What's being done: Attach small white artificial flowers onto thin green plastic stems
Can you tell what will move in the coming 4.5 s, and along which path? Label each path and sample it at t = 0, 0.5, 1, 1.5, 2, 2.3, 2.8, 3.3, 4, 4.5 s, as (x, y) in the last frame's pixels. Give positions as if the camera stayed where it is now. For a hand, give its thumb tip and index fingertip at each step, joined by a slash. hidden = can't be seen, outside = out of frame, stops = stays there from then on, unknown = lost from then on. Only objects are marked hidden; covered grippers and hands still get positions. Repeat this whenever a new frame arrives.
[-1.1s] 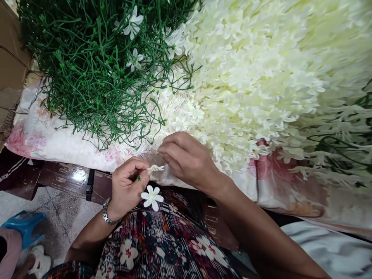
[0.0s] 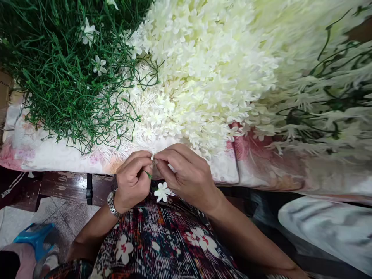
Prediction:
green plastic stem with white flower: (154, 183) (146, 183) (147, 183) (148, 183) (152, 185) (153, 184) (156, 183) stops
small white artificial flower: (152, 158) (153, 159) (155, 163) (154, 164) (156, 165) (163, 162) (169, 169) (168, 169) (167, 168) (168, 173)
left hand: (149, 166)/(156, 166) (151, 166)/(154, 167) (148, 167)/(153, 164) (150, 166)/(150, 157) (150, 167)/(150, 158) (154, 168)/(160, 164) (157, 170)/(162, 170) (159, 170)/(164, 175) (160, 170)/(162, 176) (160, 173)/(160, 181)
right hand: (162, 161)/(157, 160) (162, 164)/(155, 162) (163, 167)/(156, 162) (157, 174)/(156, 159) (160, 170)/(157, 165) (167, 166)/(166, 164) (176, 173)/(172, 171) (177, 171)/(172, 173) (175, 169)/(169, 169) (175, 174)/(172, 175)

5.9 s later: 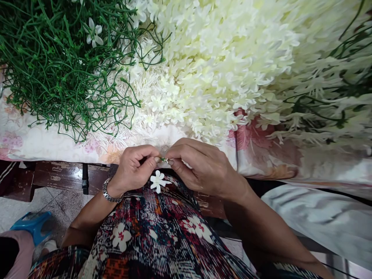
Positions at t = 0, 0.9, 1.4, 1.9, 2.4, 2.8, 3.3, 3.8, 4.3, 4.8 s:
green plastic stem with white flower: (158, 171) (157, 172) (151, 180) (153, 178) (151, 180) (149, 179) (149, 178) (149, 179) (150, 179) (153, 178)
small white artificial flower: (165, 160) (164, 159) (166, 158) (165, 156) (161, 154) (158, 150) (156, 149) (160, 152) stops
left hand: (159, 159)/(159, 165) (159, 158)/(159, 165) (159, 158)/(161, 161) (159, 158)/(163, 161) (156, 157)/(161, 163) (154, 154)/(157, 159) (153, 152)/(156, 156) (154, 154)/(157, 156) (155, 154)/(159, 157) (155, 154)/(160, 159)
right hand: (173, 161)/(169, 162) (172, 162)/(166, 161) (180, 165)/(173, 162) (174, 161)/(169, 158) (171, 158)/(166, 159) (166, 154)/(162, 155) (163, 153)/(158, 154) (169, 155)/(164, 155) (169, 154)/(162, 154) (170, 155)/(164, 158)

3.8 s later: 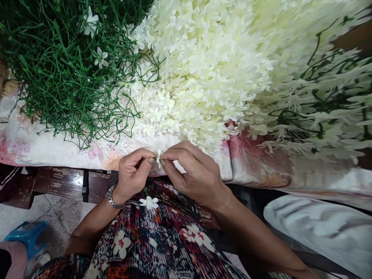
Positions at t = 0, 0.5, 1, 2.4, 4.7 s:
green plastic stem with white flower: (149, 184) (149, 184) (152, 183) (157, 180) hidden
left hand: (154, 161)/(156, 162) (154, 160)/(158, 163) (154, 160)/(159, 165) (157, 161)/(161, 164) (122, 156)/(129, 148)
right hand: (167, 162)/(162, 161) (167, 161)/(161, 161) (168, 162)/(163, 164) (169, 161)/(165, 161) (209, 146)/(201, 137)

